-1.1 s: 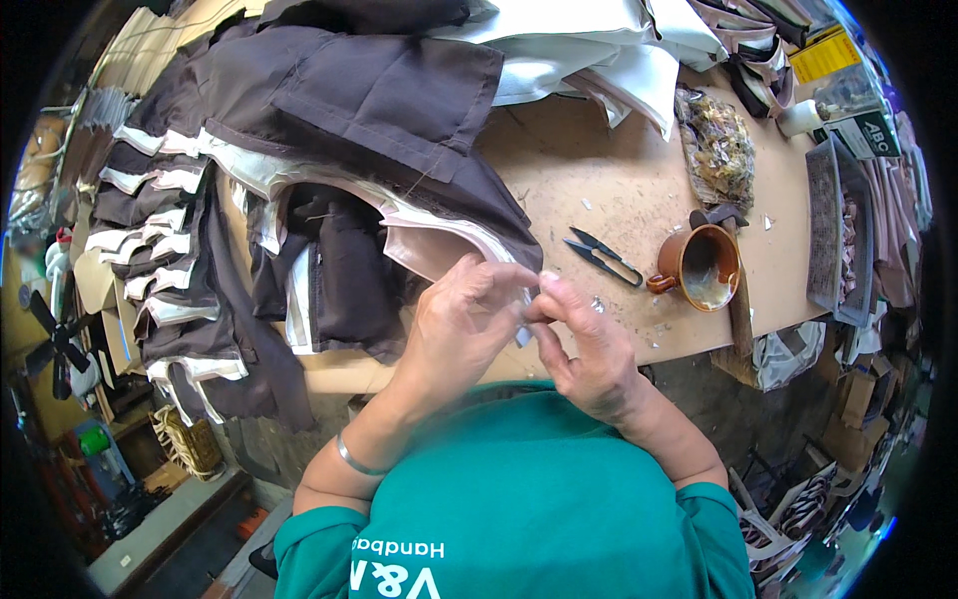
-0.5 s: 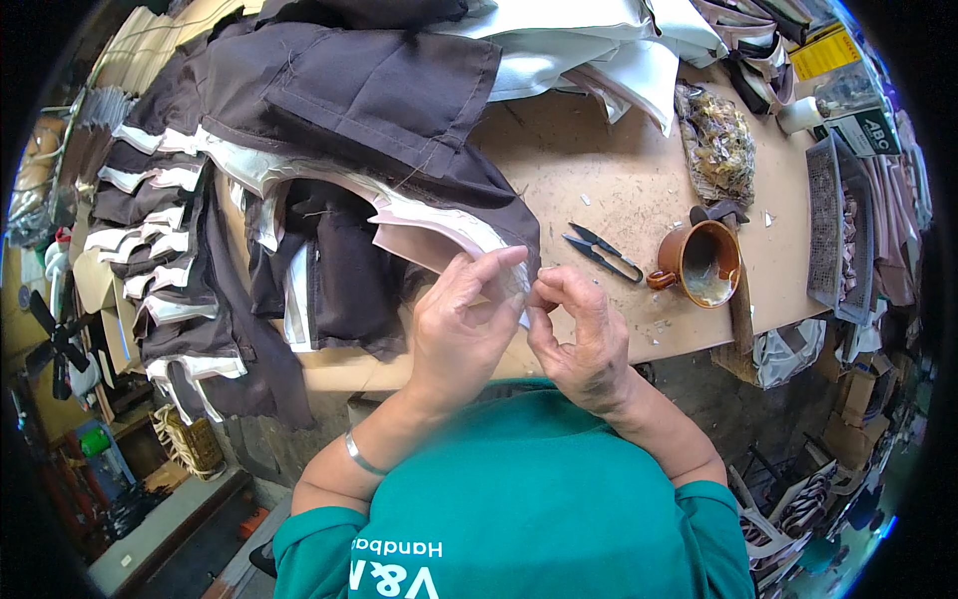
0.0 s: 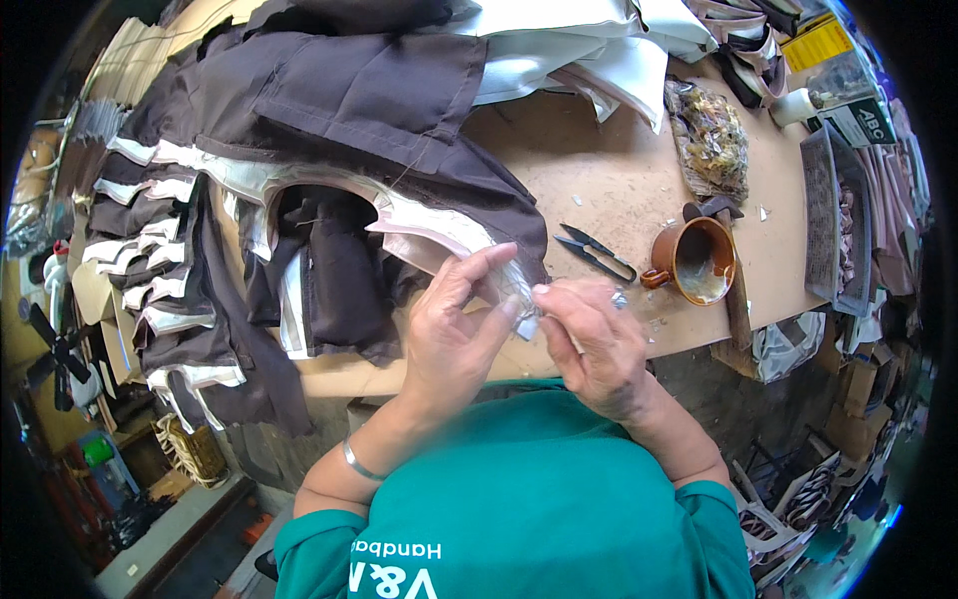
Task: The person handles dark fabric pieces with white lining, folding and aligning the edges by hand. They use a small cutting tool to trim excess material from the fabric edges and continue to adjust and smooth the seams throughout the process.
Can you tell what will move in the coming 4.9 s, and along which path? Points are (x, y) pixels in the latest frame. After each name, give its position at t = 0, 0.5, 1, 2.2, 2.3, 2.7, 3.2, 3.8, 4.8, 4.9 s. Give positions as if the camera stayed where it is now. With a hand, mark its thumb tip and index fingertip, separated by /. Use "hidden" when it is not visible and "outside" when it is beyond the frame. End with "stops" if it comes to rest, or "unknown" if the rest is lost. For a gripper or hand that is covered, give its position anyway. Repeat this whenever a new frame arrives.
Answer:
dark brown fabric bag lining with white trim: (359, 139) (358, 142) (354, 140) (372, 167) (373, 169) (367, 165) (385, 161) stops
left hand: (516, 307)/(509, 248) (509, 319)/(494, 250) (492, 330)/(474, 251) (486, 336)/(486, 317) (489, 351)/(489, 321) (493, 321)/(476, 299) (493, 327)/(479, 282) (481, 308)/(481, 271) stops
right hand: (553, 320)/(547, 285) (536, 305)/(540, 246) (536, 320)/(522, 282) (653, 284)/(665, 249) (681, 300)/(705, 254) (683, 310)/(705, 282) (585, 372)/(560, 335) (554, 365)/(532, 335) (644, 356)/(665, 323) (604, 397)/(605, 332)

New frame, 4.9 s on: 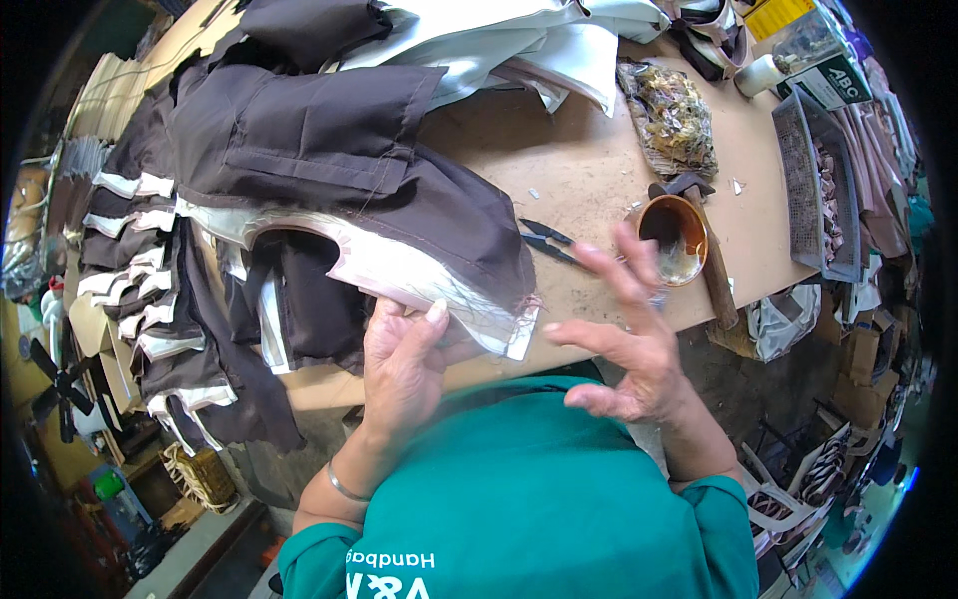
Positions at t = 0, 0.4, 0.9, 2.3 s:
dark brown fabric bag lining with white trim: (335, 177) (334, 177) (333, 178) (320, 206)
left hand: (433, 303)/(434, 267) (433, 305)/(432, 270) (429, 303)/(432, 267) (273, 345)/(249, 311)
right hand: (569, 388)/(567, 322) (518, 416)/(493, 312) (567, 402)/(509, 332) (640, 300)/(660, 249)

